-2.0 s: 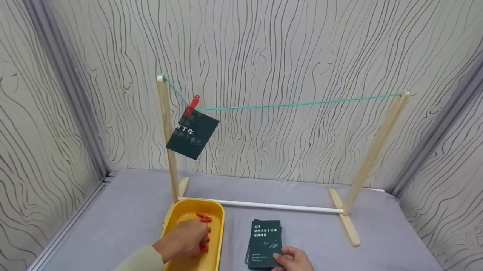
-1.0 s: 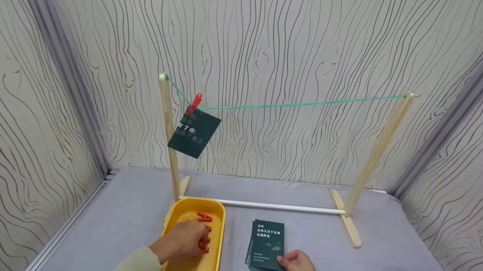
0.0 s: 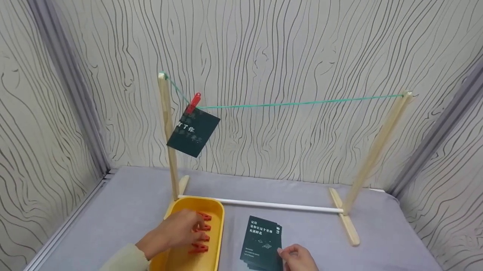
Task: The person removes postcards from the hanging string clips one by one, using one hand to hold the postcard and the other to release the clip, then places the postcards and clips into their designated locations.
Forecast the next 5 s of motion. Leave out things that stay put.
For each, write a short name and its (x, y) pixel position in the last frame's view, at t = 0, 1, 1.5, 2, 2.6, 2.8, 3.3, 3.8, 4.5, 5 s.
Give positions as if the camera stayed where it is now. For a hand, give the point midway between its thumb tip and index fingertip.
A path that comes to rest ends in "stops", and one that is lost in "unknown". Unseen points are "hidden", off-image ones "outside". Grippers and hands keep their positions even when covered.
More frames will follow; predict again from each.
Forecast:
dark green postcard with large white characters: (193, 132) (193, 132) (193, 132) (193, 132) (193, 132) (193, 132) (193, 132) (193, 132) (193, 132) (200, 141)
left hand: (214, 240) (217, 207) (213, 178) (212, 153) (205, 124) (204, 118) (207, 106) (209, 103) (209, 105) (210, 110)
right hand: (286, 258) (262, 232) (248, 223) (238, 218) (228, 215) (224, 214) (211, 202) (205, 187) (212, 160) (214, 163)

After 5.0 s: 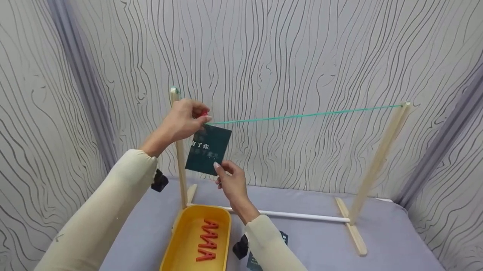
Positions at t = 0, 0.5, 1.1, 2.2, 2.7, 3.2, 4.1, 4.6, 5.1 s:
dark green postcard with large white characters: (208, 150) (209, 153) (206, 155) (216, 170) (226, 174) (233, 178) (242, 185) (250, 203) (259, 228)
red plastic clip: (204, 118) (204, 122) (205, 122) (206, 115) (210, 118) (211, 118) (206, 153) (207, 185) (205, 201)
left hand: (217, 121) (217, 122) (216, 123) (219, 120) (222, 123) (223, 127) (219, 161) (221, 195) (216, 208)
right hand: (221, 172) (222, 175) (220, 178) (228, 192) (237, 196) (244, 201) (255, 209) (264, 224) (274, 249)

